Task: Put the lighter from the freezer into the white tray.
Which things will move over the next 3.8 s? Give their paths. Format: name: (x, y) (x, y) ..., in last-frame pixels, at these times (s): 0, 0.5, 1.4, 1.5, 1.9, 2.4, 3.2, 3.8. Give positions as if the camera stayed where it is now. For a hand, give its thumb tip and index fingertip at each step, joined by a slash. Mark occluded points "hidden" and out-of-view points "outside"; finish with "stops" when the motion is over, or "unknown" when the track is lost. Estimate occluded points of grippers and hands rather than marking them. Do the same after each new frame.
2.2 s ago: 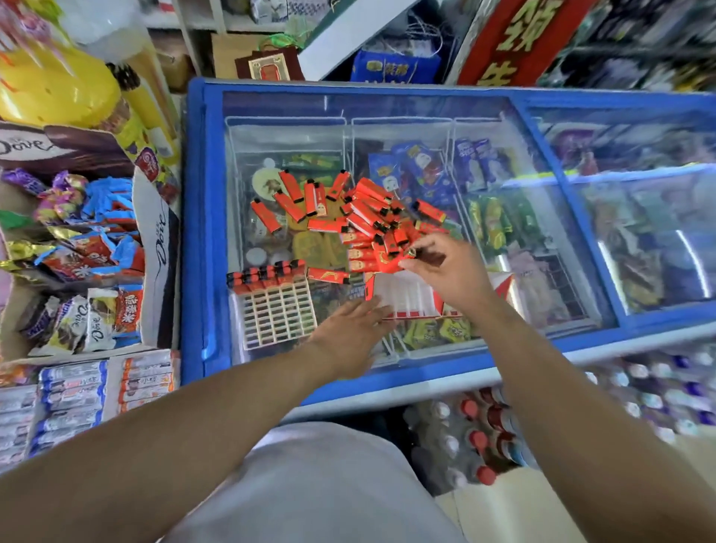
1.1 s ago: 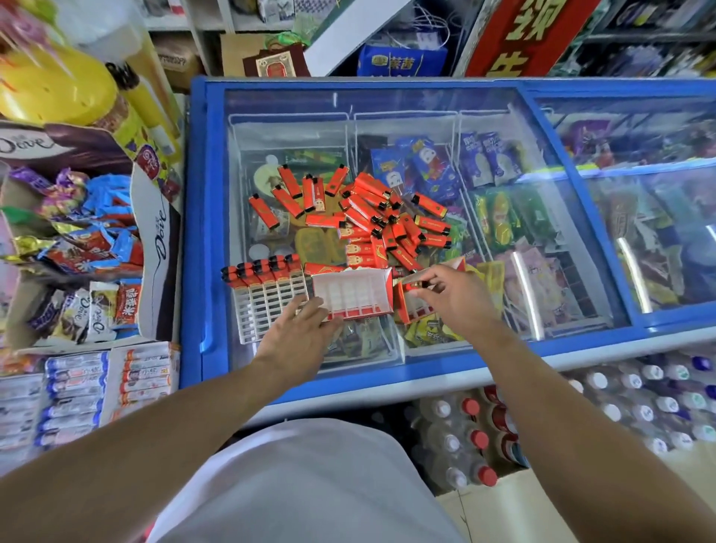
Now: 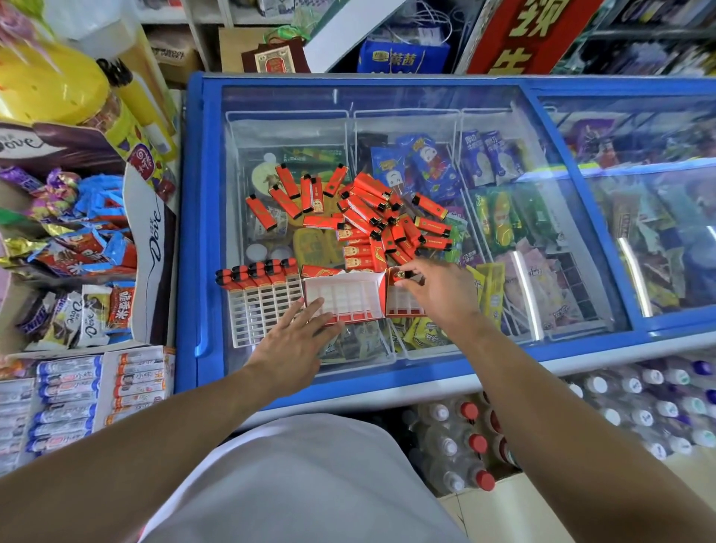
red lighter: (320, 271) (320, 271) (314, 244) (324, 236) (336, 255) (418, 241) (411, 274) hidden
left hand: (319, 362)/(336, 320) (325, 359)/(341, 316) (304, 369)/(314, 317) (306, 368)/(313, 314) (309, 369)/(314, 312) (311, 365)/(315, 318) (310, 367)/(312, 312) (310, 368)/(296, 304)
right hand: (396, 280)/(401, 264) (385, 265)/(390, 261) (317, 250)/(317, 242) (326, 242)/(320, 231) (336, 262)/(339, 246) (413, 243)/(414, 230) (409, 280)/(410, 265) (388, 251)/(390, 245)

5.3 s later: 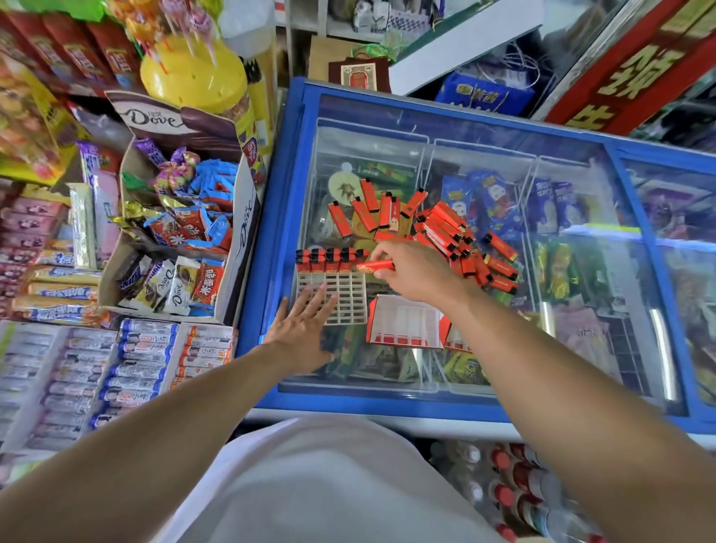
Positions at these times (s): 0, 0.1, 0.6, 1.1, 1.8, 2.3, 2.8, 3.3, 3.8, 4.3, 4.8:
red lighter: (376, 265) (374, 266) (367, 260) (363, 260) stops
red lighter: hidden hidden hidden hidden hidden hidden (408, 276) (376, 270) (343, 289) (326, 290) (320, 281)
left hand: (335, 352)/(334, 290) (338, 353)/(333, 290) (340, 355)/(333, 291) (340, 356)/(332, 290) (341, 355)/(334, 290) (341, 356)/(334, 290) (341, 356)/(333, 291) (344, 353)/(333, 291) (314, 324)/(300, 279) (319, 313)/(312, 282) (307, 341)/(301, 294)
right hand: (374, 274)/(373, 264) (370, 272)/(377, 262) (363, 265)/(371, 256) (359, 267)/(374, 258) (370, 254)/(377, 234) (422, 292)/(434, 279) (405, 285)/(406, 272) (357, 282)/(362, 264) (334, 295)/(337, 282) (317, 288)/(322, 282) (302, 283)/(312, 272)

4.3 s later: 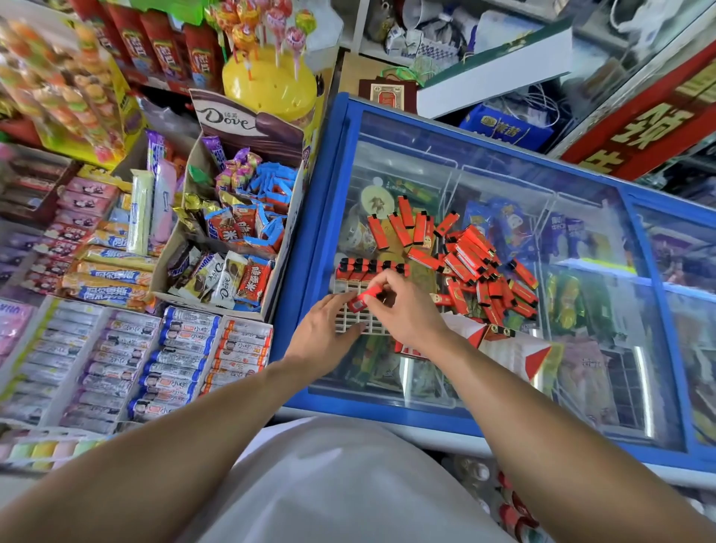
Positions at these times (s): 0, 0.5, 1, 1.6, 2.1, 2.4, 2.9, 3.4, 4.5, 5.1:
red lighter: (365, 298) (358, 289) (346, 280) (344, 277) stops
red lighter: (378, 232) (378, 232) (378, 232) (378, 232) (378, 232) (378, 232) (369, 225) (531, 260) (523, 338) (511, 336)
left hand: (360, 320)/(354, 289) (340, 346)/(337, 299) (341, 350)/(339, 302) (342, 351)/(339, 302) (343, 353)/(340, 302) (352, 373)/(352, 309) (360, 376)/(352, 310) (431, 355)/(440, 302) (403, 359)/(436, 323) (396, 348)/(430, 315)
right hand: (365, 296)/(368, 290) (349, 290)/(355, 280) (349, 279)/(354, 271) (352, 276)/(355, 274) (353, 276)/(351, 268) (392, 231)/(393, 224) (383, 237)/(384, 232) (522, 262)/(536, 247) (521, 336)/(525, 333) (522, 317)/(527, 308)

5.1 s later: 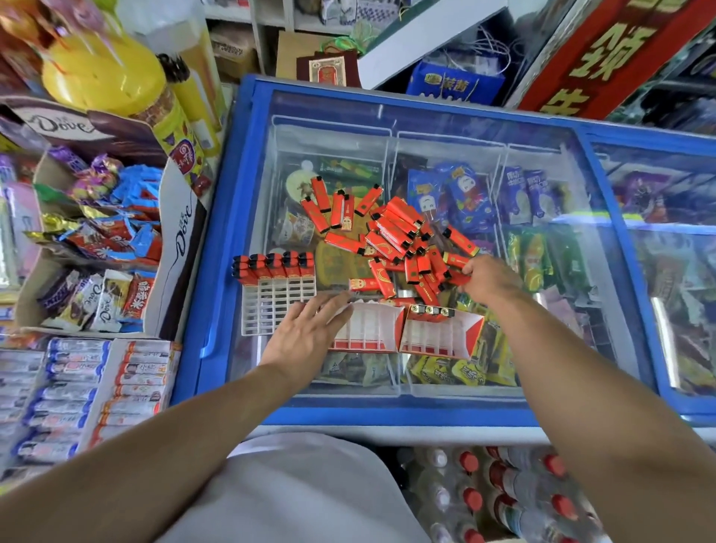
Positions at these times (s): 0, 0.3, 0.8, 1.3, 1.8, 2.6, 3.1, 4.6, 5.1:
red lighter: (460, 277) (478, 264) (363, 286) (339, 306) (330, 302) stops
red lighter: hidden hidden hidden hidden (375, 276) (379, 266) (412, 261) (417, 321) hidden
left hand: (310, 346)/(346, 304) (317, 335)/(353, 294) (315, 361)/(328, 309) (312, 377)/(327, 324) (307, 387)/(324, 330) (308, 398)/(323, 333) (314, 403)/(328, 332) (320, 408)/(324, 328) (311, 410)/(319, 330)
right hand: (460, 289)/(466, 278) (476, 269)/(482, 267) (362, 286)/(368, 271) (336, 313)/(341, 300) (333, 305)/(339, 295) (375, 273)/(387, 275) (409, 259)/(420, 242) (415, 325)/(418, 310) (392, 282)/(390, 271)

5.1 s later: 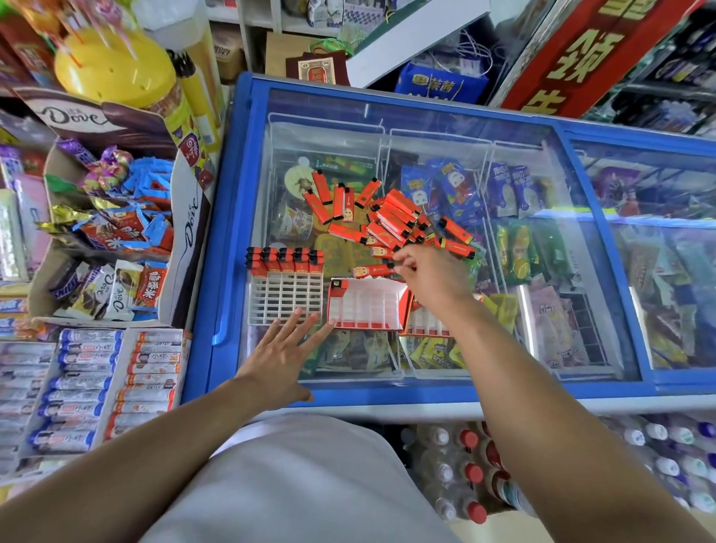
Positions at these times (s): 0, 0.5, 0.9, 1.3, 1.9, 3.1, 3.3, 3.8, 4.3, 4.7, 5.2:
red lighter: (373, 271) (367, 271) (360, 249) (325, 250) (288, 275) (281, 272) stops
red lighter: (347, 233) (347, 233) (347, 233) (347, 233) (347, 233) (347, 233) (347, 233) (341, 232) (354, 242) (365, 272) (446, 306)
left hand: (322, 391)/(329, 314) (314, 380)/(308, 313) (319, 392)/(316, 322) (313, 380)/(309, 316) (304, 373)/(296, 310) (281, 330)/(268, 265) (284, 328)/(266, 263) (282, 361)/(286, 318) (289, 309)/(288, 291) (306, 277)/(299, 244) (375, 326)/(394, 286)
right hand: (397, 267)/(394, 257) (383, 275)/(379, 266) (363, 254)/(367, 250) (314, 256)/(324, 241) (286, 275)/(286, 264) (287, 276)/(283, 270) (325, 246)/(320, 239) (349, 243)/(351, 228) (350, 241)/(351, 226) (366, 269)/(372, 259) (447, 298)/(452, 287)

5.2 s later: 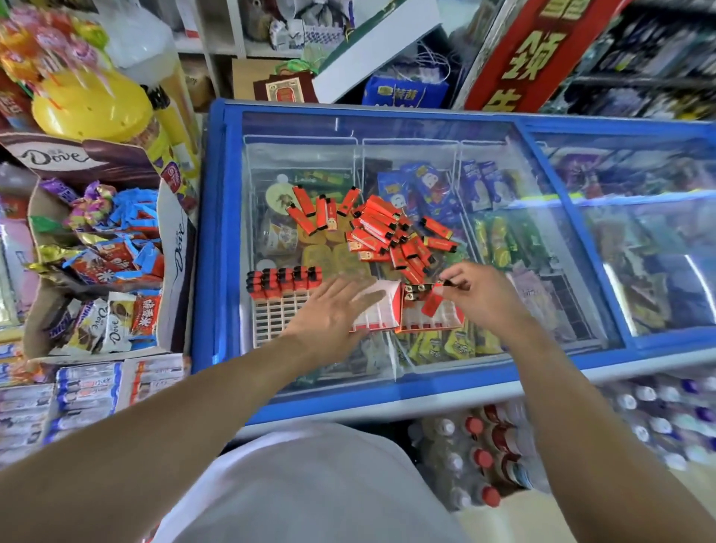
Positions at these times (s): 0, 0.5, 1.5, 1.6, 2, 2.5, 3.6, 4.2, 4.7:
red lighter: hidden hidden (409, 245) (406, 239) (420, 229) (349, 250) (445, 293) (443, 293) (437, 294)
left hand: (370, 325)/(384, 284) (381, 368)/(406, 327) (339, 385)/(357, 334) (340, 384)/(357, 331) (349, 368)/(358, 325) (303, 349)/(286, 313) (319, 369)/(313, 317) (316, 364)/(311, 318) (321, 361)/(317, 315)
right hand: (434, 290)/(438, 280) (435, 298)/(434, 290) (404, 249)/(411, 254) (406, 248)/(412, 255) (426, 243)/(423, 225) (342, 258)/(347, 245) (446, 298)/(444, 288) (441, 300)/(444, 290) (442, 284)/(444, 276)

